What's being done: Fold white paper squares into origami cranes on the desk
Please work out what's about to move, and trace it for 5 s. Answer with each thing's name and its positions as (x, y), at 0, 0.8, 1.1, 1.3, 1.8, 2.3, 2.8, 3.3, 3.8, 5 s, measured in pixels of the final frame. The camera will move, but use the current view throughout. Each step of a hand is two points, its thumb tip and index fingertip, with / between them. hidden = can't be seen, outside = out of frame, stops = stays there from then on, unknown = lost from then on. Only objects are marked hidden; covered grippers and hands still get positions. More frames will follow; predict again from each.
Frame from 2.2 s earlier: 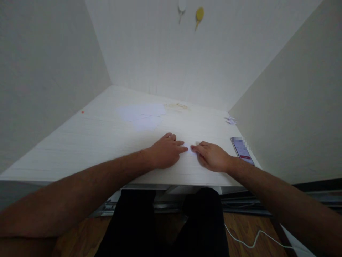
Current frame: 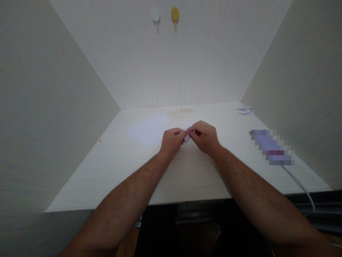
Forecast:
small folded white paper: (188, 136) (186, 134) (185, 126) (187, 128) (187, 129) (189, 132) (189, 132) (189, 131) (188, 129) (188, 132)
left hand: (186, 133)/(186, 139) (186, 129)/(183, 134) (183, 127)/(183, 130) (186, 129)/(187, 131) (187, 130)/(187, 134) (188, 133)/(186, 137) (189, 133)/(186, 137) (188, 132)/(184, 136) stops
right hand: (190, 131)/(188, 133) (191, 134)/(183, 134) (194, 124)/(194, 128) (191, 126)/(193, 131) (188, 129)/(191, 132) (190, 131)/(191, 135) (190, 131)/(193, 135) (189, 131)/(193, 134) (188, 133)/(193, 123) (191, 130)/(188, 130)

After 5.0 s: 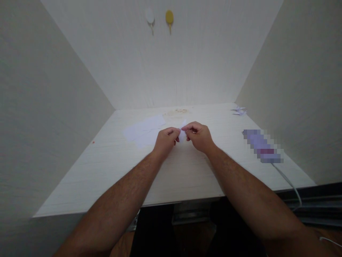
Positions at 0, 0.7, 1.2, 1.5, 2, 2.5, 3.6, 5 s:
left hand: (181, 130)/(181, 135) (181, 130)/(178, 132) (180, 131)/(177, 134) (180, 131)/(178, 134) (180, 129)/(181, 132) (185, 134)/(182, 124) (180, 135)/(180, 124) (179, 137)/(183, 129)
right hand: (186, 131)/(183, 130) (182, 136)/(182, 130) (182, 136)/(183, 135) (187, 134)/(181, 135) (184, 136)/(182, 135) (182, 136)/(183, 136) (187, 132)/(187, 133) (187, 130)/(187, 132)

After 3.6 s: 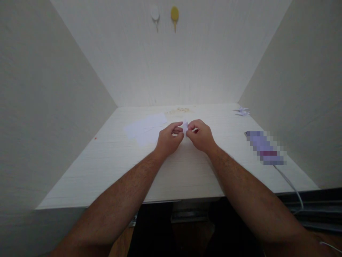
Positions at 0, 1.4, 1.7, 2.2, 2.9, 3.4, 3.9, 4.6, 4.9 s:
small folded white paper: (185, 128) (186, 132) (185, 133) (184, 135) (184, 131) stops
left hand: (182, 133)/(182, 123) (181, 135)/(184, 128) (184, 134)/(187, 126) (181, 137)/(186, 130) (187, 134)/(186, 126) (184, 133)/(185, 125) (182, 131)/(183, 124) (180, 128)/(182, 121) (185, 132)/(185, 123)
right hand: (189, 131)/(189, 132) (189, 129)/(189, 131) (189, 130)/(189, 131) (187, 139)/(183, 136) (187, 134)/(190, 134) (187, 132)/(189, 128) (188, 132)/(188, 126) (185, 129)/(188, 125) (189, 126)/(189, 125)

